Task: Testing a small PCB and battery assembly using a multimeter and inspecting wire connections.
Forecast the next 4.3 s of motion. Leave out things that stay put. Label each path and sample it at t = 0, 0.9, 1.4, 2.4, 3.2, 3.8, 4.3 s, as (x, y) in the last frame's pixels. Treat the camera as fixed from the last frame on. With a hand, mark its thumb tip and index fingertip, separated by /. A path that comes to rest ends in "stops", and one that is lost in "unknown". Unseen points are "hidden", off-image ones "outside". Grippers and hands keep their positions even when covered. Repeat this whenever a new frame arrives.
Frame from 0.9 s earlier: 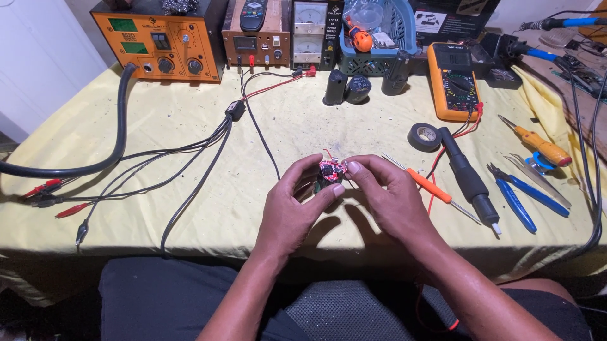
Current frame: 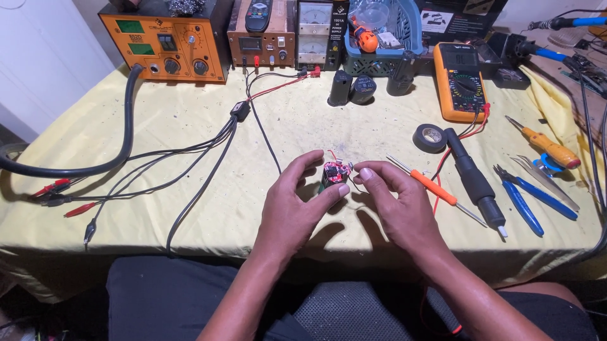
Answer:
left hand: (352, 189)/(322, 152) (342, 180)/(329, 157) stops
right hand: (363, 173)/(349, 164) (354, 174)/(344, 156) stops

